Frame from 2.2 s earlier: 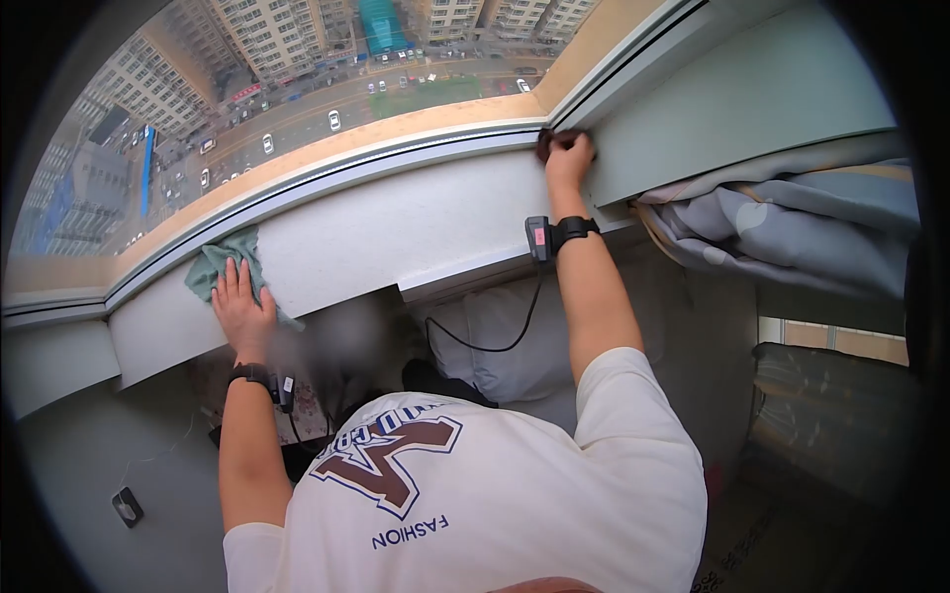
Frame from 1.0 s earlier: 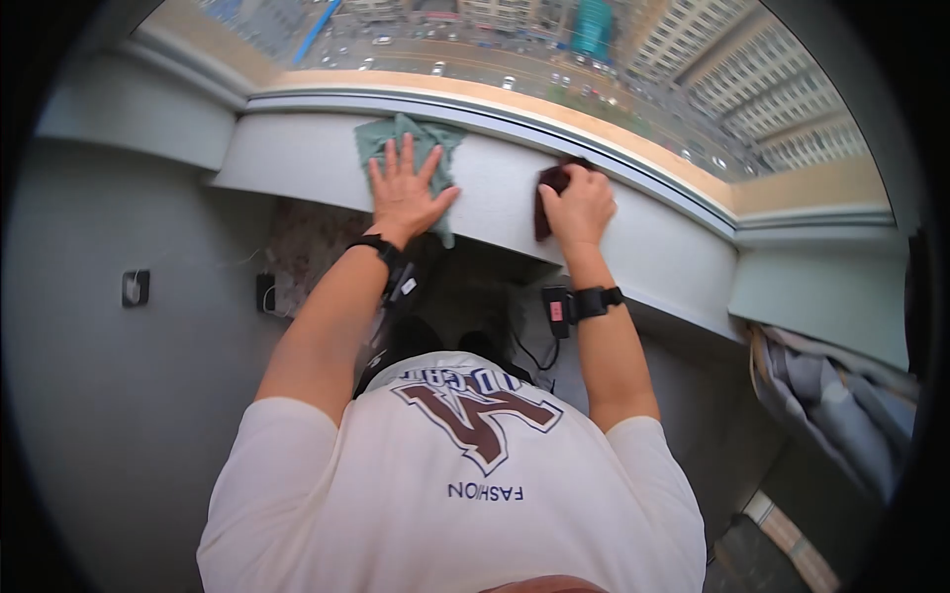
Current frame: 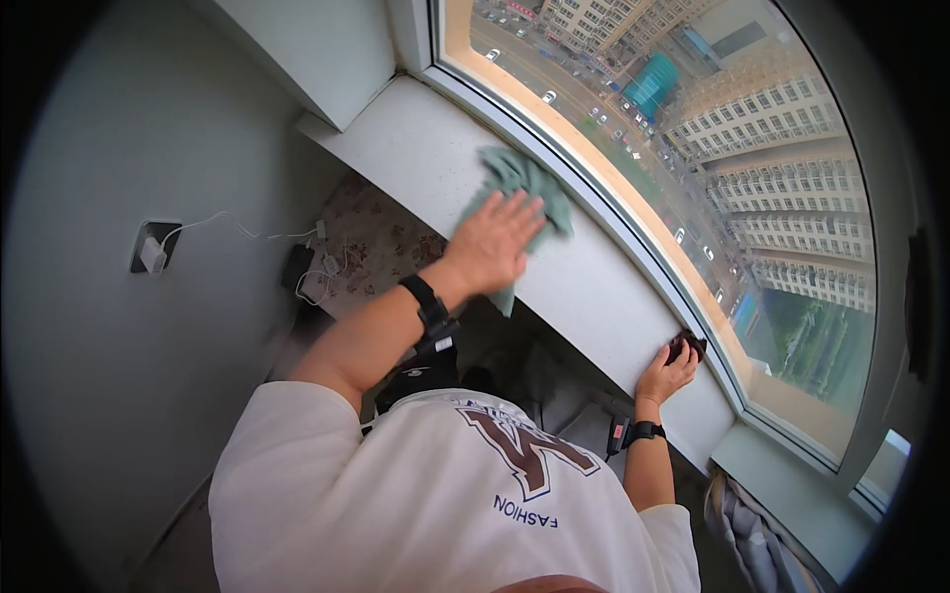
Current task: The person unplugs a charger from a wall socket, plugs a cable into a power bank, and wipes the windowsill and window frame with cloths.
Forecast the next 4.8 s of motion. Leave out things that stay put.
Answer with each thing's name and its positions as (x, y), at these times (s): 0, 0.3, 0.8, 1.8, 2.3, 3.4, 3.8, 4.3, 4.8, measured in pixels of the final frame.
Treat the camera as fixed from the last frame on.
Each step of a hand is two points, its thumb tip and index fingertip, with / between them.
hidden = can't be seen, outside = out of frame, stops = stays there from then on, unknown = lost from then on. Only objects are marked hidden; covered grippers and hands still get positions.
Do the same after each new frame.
green cloth: (520, 200) (363, 141) (492, 212) hidden hidden hidden hidden hidden hidden
dark brown cloth: (686, 347) (685, 348) (681, 349) (678, 351) (677, 351) (677, 348) (681, 348) (883, 450) (839, 514)
left hand: (512, 235)/(522, 198) (372, 169)/(363, 134) (500, 260)/(510, 230) unknown
right hand: (665, 348)/(685, 342) (666, 347)/(685, 342) (667, 352)/(679, 349) (661, 356)/(673, 352) (660, 356)/(672, 352) (661, 356)/(673, 349) (661, 357)/(674, 350) (859, 444)/(875, 459) (843, 493)/(847, 499)

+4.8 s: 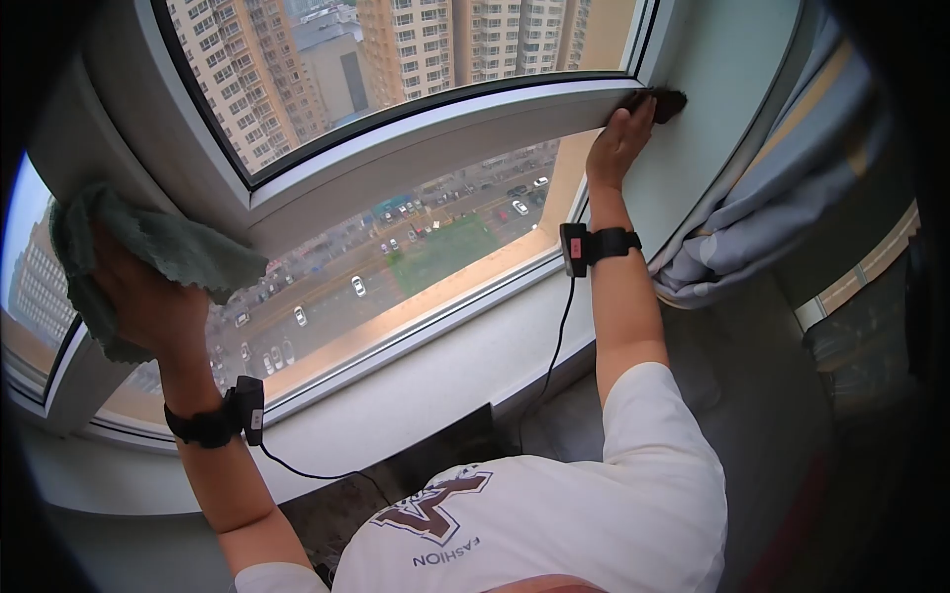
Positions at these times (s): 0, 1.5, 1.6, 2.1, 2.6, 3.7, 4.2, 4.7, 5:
green cloth: (141, 252) (161, 278) (161, 277) (107, 210) hidden (68, 409) (118, 450) (189, 489) outside
dark brown cloth: (656, 104) hidden (659, 41) (451, 41) hidden (135, 245) (133, 262) (187, 352) (257, 376)
left hand: (189, 222)/(103, 206) (176, 261)/(139, 235) (192, 252)/(157, 223) (155, 171)/(96, 122) unknown
right hand: (607, 115)/(638, 92) (648, 34)/(678, 10) (619, 56)/(646, 25) (387, 132)/(452, 23) unknown

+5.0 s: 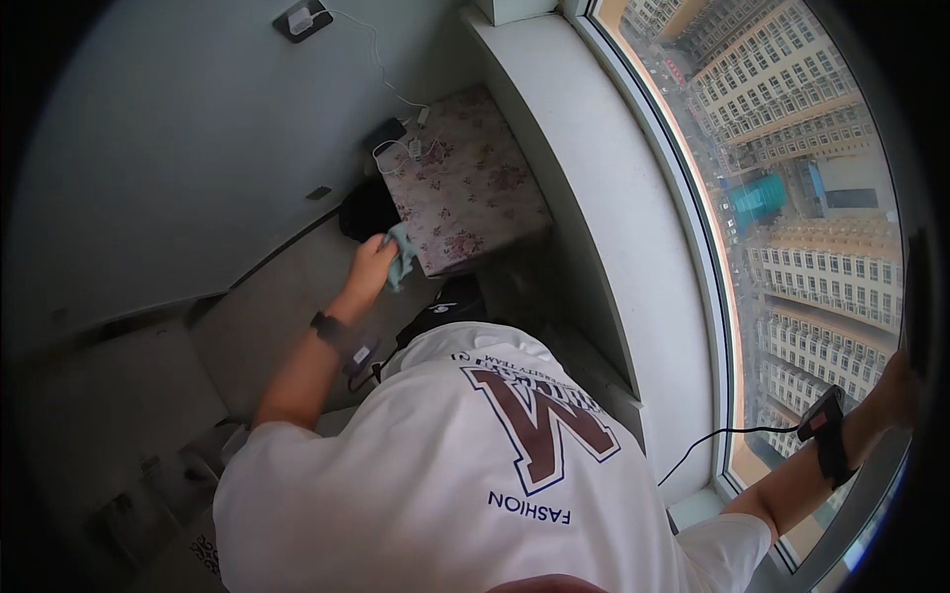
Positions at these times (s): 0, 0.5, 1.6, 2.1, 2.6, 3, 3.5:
green cloth: (398, 255) (312, 315) (282, 291) (304, 288) (307, 265) (309, 271) (312, 271)
dark brown cloth: (857, 313) (753, 295) (488, 241) (555, 120) (572, 123) stops
left hand: (396, 241)/(404, 246) (299, 318)/(309, 319) (276, 292)/(280, 293) (298, 288)/(297, 290) (301, 262)/(301, 263) (304, 268)/(303, 268) (307, 268)/(306, 268)

